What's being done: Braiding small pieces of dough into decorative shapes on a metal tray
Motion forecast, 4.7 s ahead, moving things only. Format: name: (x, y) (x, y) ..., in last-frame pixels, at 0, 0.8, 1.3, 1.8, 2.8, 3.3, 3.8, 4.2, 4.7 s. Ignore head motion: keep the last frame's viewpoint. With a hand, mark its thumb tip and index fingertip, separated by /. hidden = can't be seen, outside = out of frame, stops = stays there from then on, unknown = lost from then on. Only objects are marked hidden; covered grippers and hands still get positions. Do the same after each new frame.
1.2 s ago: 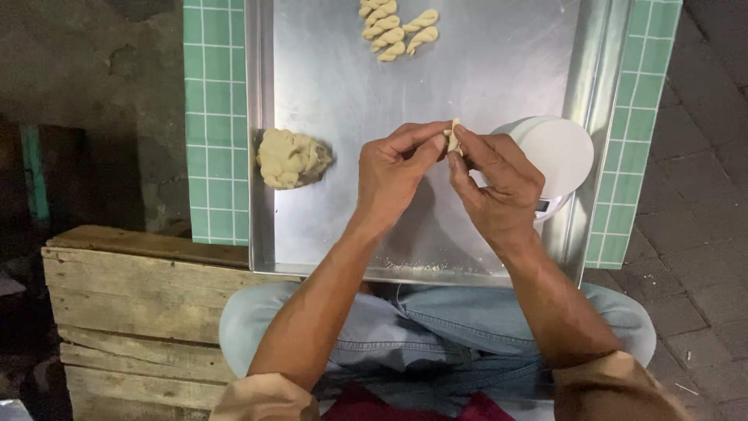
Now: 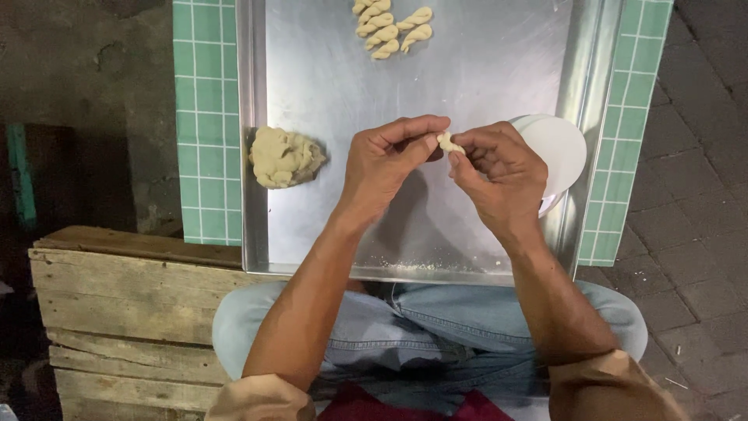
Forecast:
small twisted dough braid: (449, 144) (447, 148) (432, 145) (423, 146) (423, 132) (417, 87) (411, 37) outside outside
left hand: (433, 142)/(441, 124) (430, 139)/(431, 128) (417, 138)/(417, 134) (408, 135)/(410, 136) (413, 139)/(420, 129) (414, 8)/(407, 8) outside (293, 59)/(292, 17) (173, 299)/(148, 288)
right hand: (453, 151)/(459, 137) (453, 154)/(460, 139) (442, 149)/(444, 139) (433, 148)/(434, 142) (447, 160)/(448, 128) (447, 164)/(451, 131) (448, 163)/(453, 130) (465, 163)/(466, 137) unknown

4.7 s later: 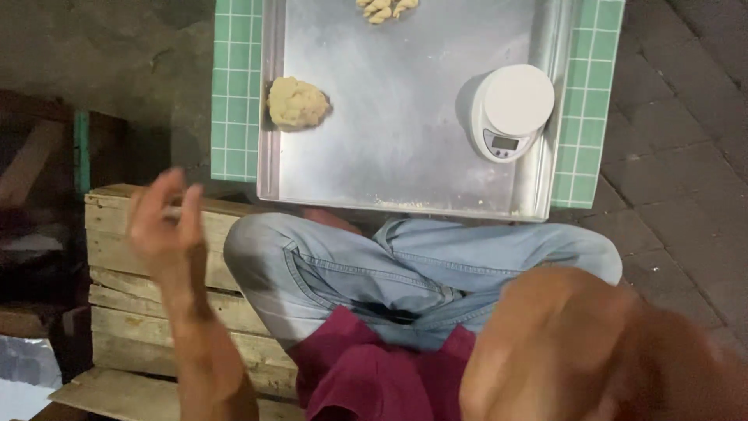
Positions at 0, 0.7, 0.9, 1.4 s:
left hand: (199, 189)/(182, 174) (296, 127)/(291, 92) (294, 118)/(293, 93) (296, 116)/(293, 93)

